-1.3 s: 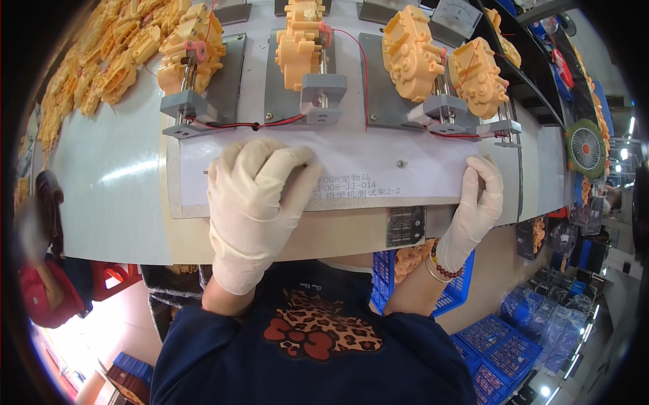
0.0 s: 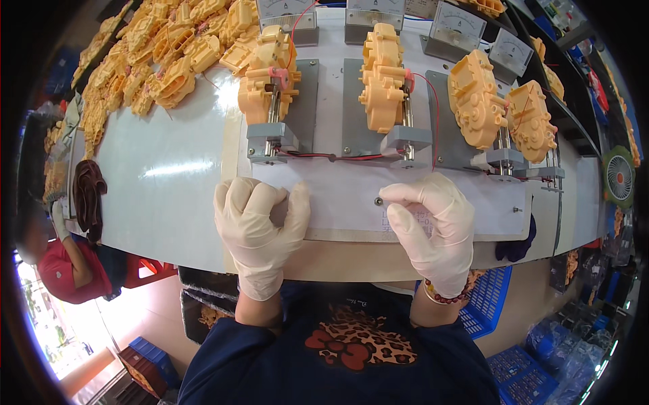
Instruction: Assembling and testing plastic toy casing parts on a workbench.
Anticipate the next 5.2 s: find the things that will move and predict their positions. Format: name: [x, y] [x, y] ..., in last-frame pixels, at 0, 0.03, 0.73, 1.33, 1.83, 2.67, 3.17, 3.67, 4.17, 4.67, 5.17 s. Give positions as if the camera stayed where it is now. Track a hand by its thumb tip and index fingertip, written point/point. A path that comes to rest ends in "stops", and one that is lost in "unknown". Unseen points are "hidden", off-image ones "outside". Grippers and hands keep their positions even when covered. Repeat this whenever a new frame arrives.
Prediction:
left hand: [295, 190]/[282, 202] [294, 190]/[282, 201] [284, 191]/[283, 179] [291, 190]/[280, 186] [297, 189]/[282, 194] stops
right hand: [387, 210]/[389, 196] [386, 210]/[389, 196] [386, 213]/[392, 198] [382, 208]/[389, 194] [383, 206]/[382, 206] [383, 206]/[385, 205] [382, 206]/[386, 204] [381, 201]/[388, 202] stops

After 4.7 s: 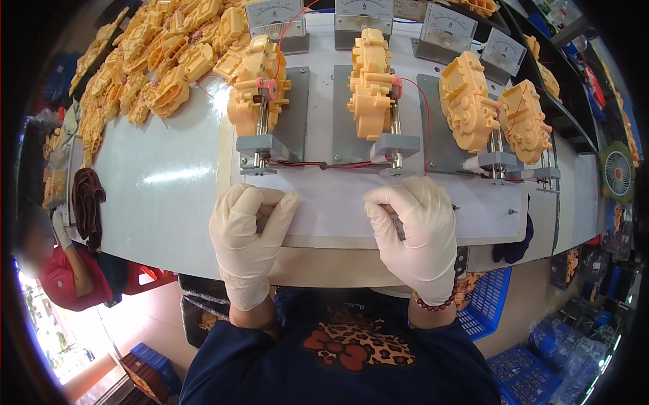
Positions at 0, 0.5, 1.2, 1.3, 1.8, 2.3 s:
right hand: [373, 204]/[379, 205] [374, 205]/[378, 204] [431, 213]/[438, 209] [454, 209]/[461, 202] stops

